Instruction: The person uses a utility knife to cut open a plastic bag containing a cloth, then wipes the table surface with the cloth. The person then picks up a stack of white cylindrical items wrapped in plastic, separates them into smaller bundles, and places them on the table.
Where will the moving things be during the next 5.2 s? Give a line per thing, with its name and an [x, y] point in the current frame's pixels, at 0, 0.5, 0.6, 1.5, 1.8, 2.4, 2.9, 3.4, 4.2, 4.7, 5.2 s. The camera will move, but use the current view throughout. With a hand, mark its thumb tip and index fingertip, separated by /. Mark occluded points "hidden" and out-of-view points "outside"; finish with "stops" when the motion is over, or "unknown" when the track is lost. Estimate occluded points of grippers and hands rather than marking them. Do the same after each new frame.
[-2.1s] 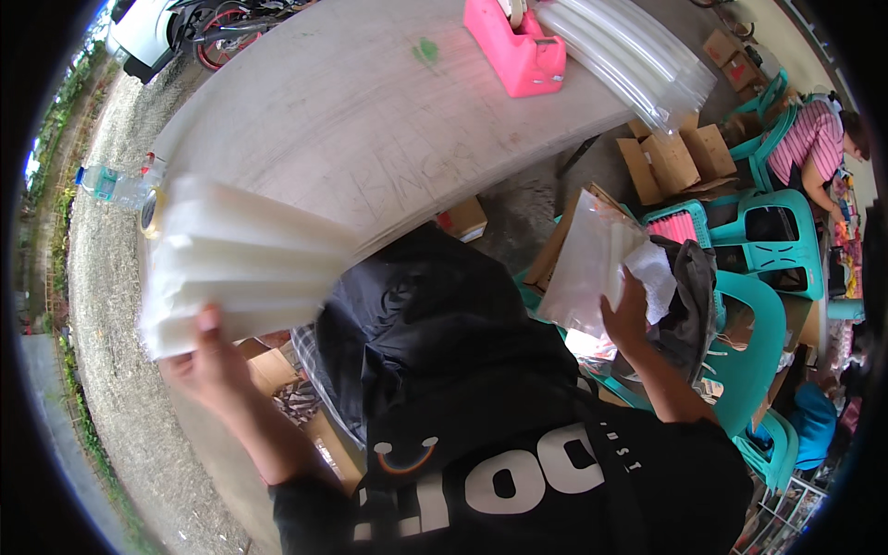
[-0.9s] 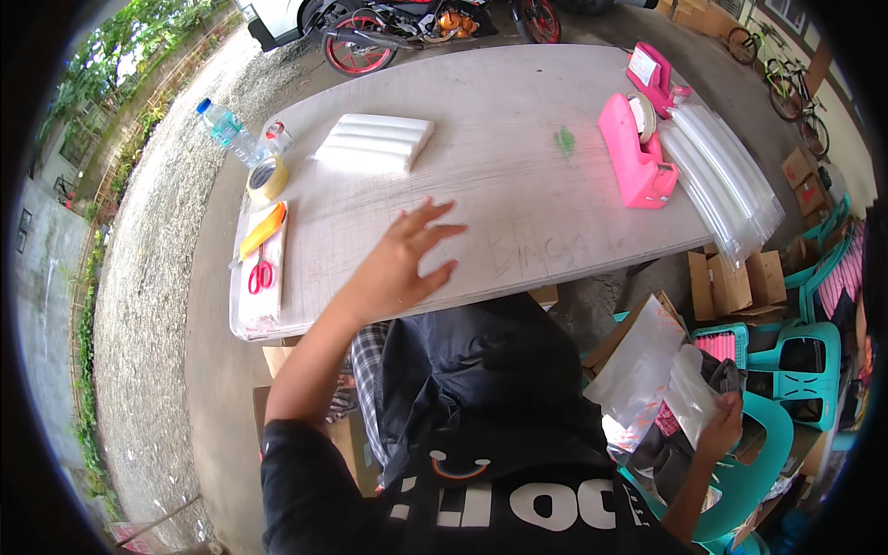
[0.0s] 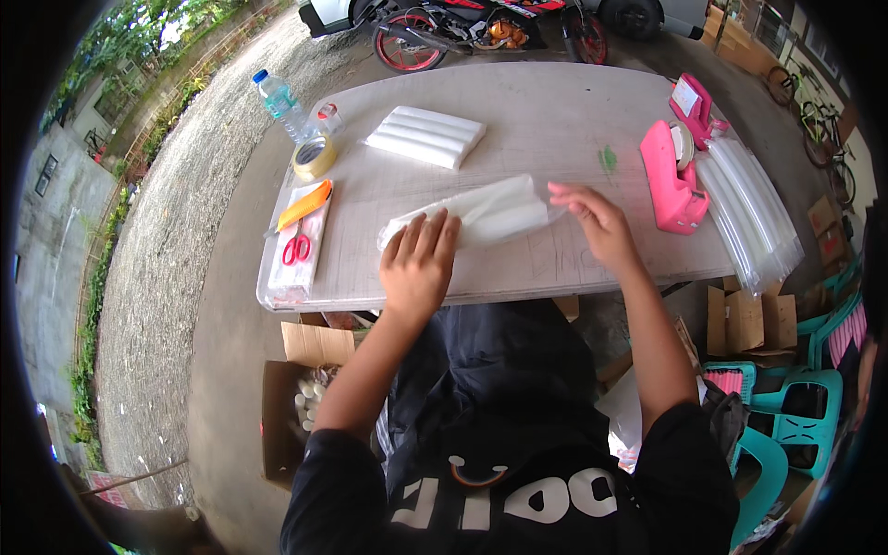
plastic-wrapped pack of white candles: [475, 214] [476, 240] [473, 241] [474, 243] [476, 245] [481, 250] [482, 249] [486, 246] [488, 235] stops
left hand: [445, 240]/[451, 218] [476, 291]/[484, 265] [473, 301]/[485, 279] [481, 299]/[489, 280] [471, 299]/[482, 285] [407, 298]/[408, 297] [411, 287]/[407, 275] [487, 287]/[476, 272] [491, 268]/[476, 273] [497, 268]/[481, 271] [499, 269]/[485, 270]
right hand: [572, 201]/[558, 198] [548, 246]/[549, 213] [536, 255]/[536, 222] [536, 302]/[549, 264] [539, 296]/[538, 287] [560, 288]/[560, 278] [570, 276]/[566, 270] [581, 273]/[582, 269] [707, 181]/[716, 167] [716, 223]/[717, 217] [539, 267]/[538, 266]

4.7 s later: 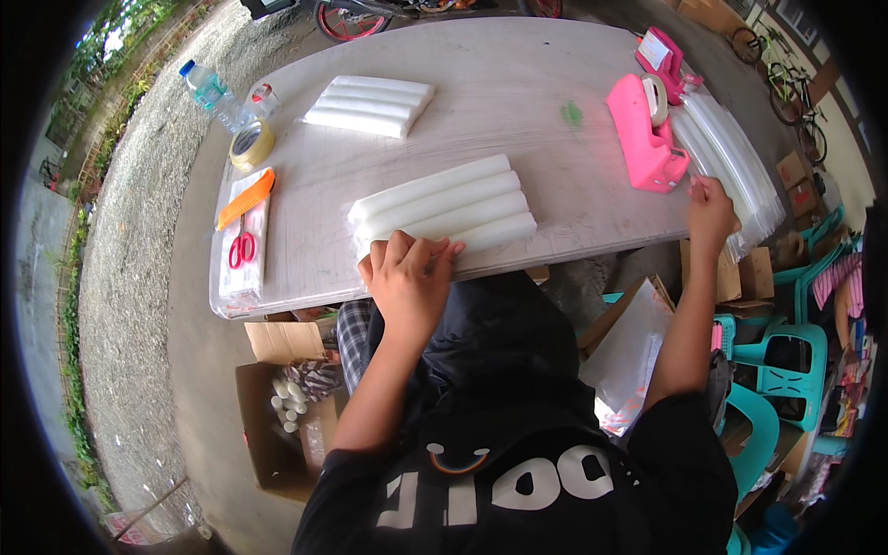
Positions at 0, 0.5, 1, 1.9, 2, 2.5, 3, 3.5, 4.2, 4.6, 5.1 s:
plastic-wrapped pack of white candles: [443, 210] [439, 213] [440, 214] [447, 208] [444, 209] [443, 214] [437, 215] [431, 209] [431, 217] [432, 226] [430, 236]
left hand: [456, 245]/[438, 250] [458, 247]/[442, 249] [458, 248]/[440, 256] [447, 256]/[440, 247] [433, 265]/[425, 250] [391, 271]/[383, 262] [390, 267]/[383, 261] [397, 269]/[387, 263] [369, 256]/[361, 235] [464, 281]/[481, 241] [461, 275]/[488, 244]
right hand: [692, 180]/[691, 173] [503, 240]/[501, 239] [518, 228]/[536, 207] [670, 127]/[673, 120] [672, 119]/[673, 110] [682, 176]/[685, 170] [446, 275]/[447, 270] [418, 265]/[424, 258] [530, 246]/[519, 212] [577, 292]/[580, 264] [520, 316]/[520, 296]

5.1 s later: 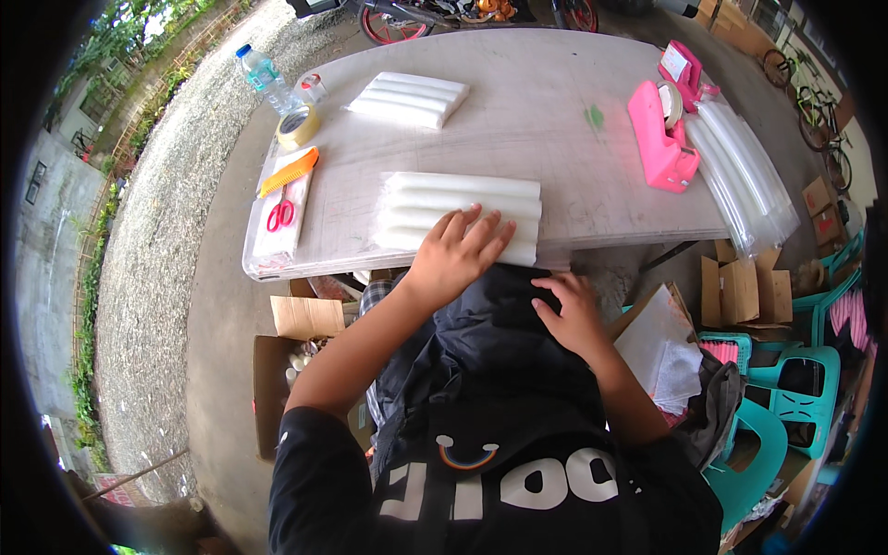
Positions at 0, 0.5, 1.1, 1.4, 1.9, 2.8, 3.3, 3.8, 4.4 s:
plastic-wrapped pack of white candles: [458, 214] [548, 287] [524, 295] [524, 322] [521, 343] [525, 367] [511, 365] [526, 379] [519, 285]
left hand: [484, 253]/[510, 224] [520, 280]/[501, 204] [508, 314]/[456, 253] [504, 339]/[501, 321] [490, 348]/[499, 337] [489, 362]/[506, 359] [503, 367]/[510, 352] [495, 387]/[521, 377] [498, 321]/[489, 296]
right hand: [538, 302]/[538, 283] [571, 303]/[573, 238] [552, 313]/[572, 256] [552, 335]/[549, 318] [558, 349]/[555, 298] [553, 372]/[545, 359] [548, 368]/[543, 355] [556, 394]/[549, 375] [692, 133]/[698, 128]

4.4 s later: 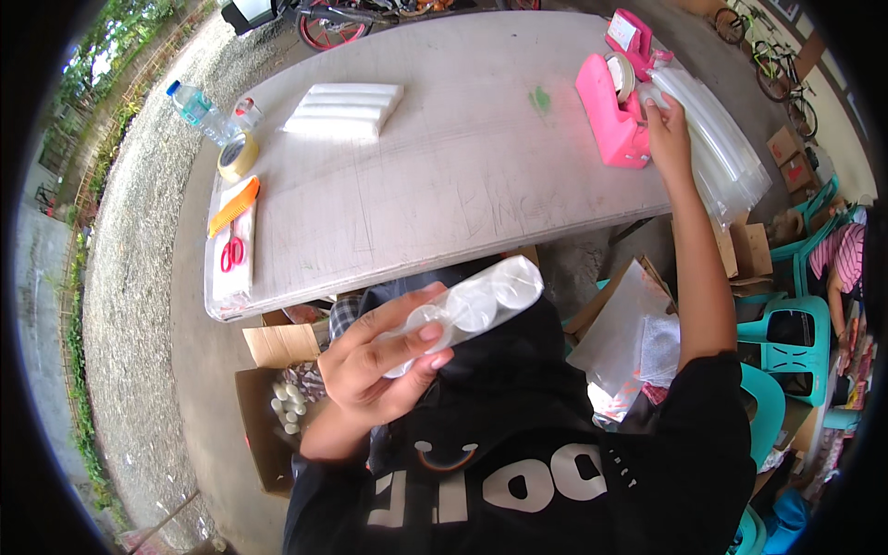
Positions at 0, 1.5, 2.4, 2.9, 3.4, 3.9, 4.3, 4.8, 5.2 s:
plastic-wrapped pack of white candles: [465, 311] [464, 320] [449, 315] [462, 300] [460, 296] [488, 296] [488, 304] [493, 298] [464, 256]
left hand: [450, 350]/[433, 330] [475, 341]/[464, 341] [434, 363]/[431, 336] [448, 353]/[420, 338] [451, 351]/[418, 338] [486, 358]/[460, 340] [492, 353]/[472, 342] [480, 343]/[461, 302] [446, 307]/[433, 281]
right hand: [642, 103]/[648, 97] [492, 303]/[481, 264] [619, 127]/[637, 103] [629, 84]/[633, 74] [651, 154]/[660, 142] [491, 325]/[470, 310] [497, 337]/[484, 293] [482, 324]/[518, 264] [550, 293]/[576, 245]

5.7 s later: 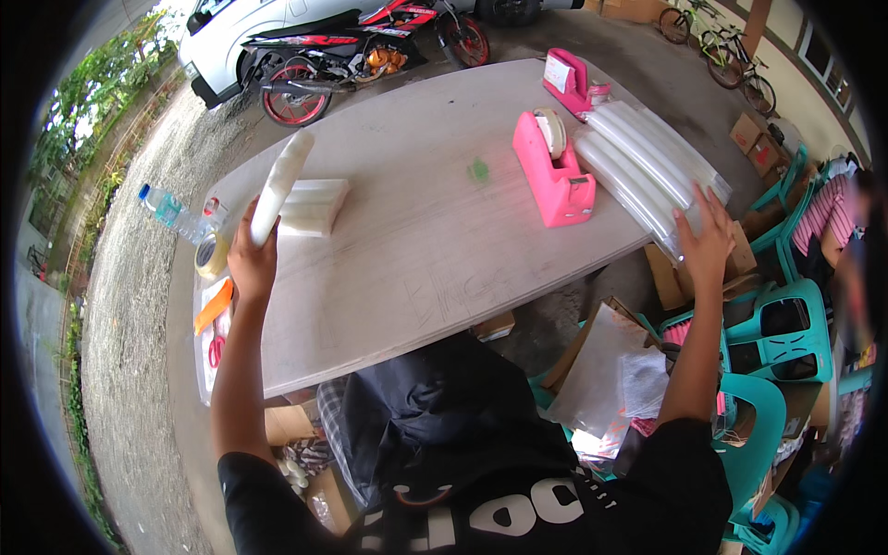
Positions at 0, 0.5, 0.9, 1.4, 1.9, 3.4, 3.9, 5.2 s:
plastic-wrapped pack of white candles: [280, 187] [294, 195] [283, 212] stops
plastic-wrapped pack of white candles: [658, 164] [654, 160] [666, 263] [367, 287] [371, 316] [361, 319] stops
left hand: [267, 228]/[253, 202] [294, 221]/[275, 196] [393, 344]/[351, 270] [332, 326]/[332, 296] [377, 367]/[378, 358] [371, 376]/[372, 368] stops
right hand: [680, 215]/[693, 186] [718, 185]/[712, 163] [779, 209]/[770, 174] [455, 264]/[431, 264] [500, 303]/[500, 294] [447, 279]/[440, 256] [451, 278]/[440, 260] [450, 285]/[436, 265]

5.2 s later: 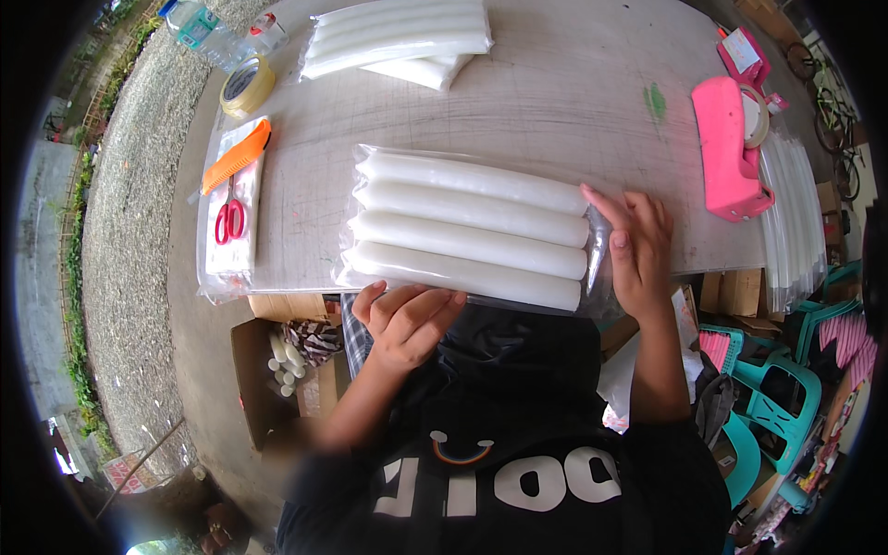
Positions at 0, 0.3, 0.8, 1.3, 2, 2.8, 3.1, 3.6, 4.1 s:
right hand: [614, 231]/[590, 189] [610, 231]/[588, 193] [618, 254]/[589, 215] [614, 250]/[594, 213] [619, 251]/[595, 216] [617, 263]/[592, 225] [612, 259]/[587, 221] [611, 256]/[587, 211] [607, 252]/[587, 206]

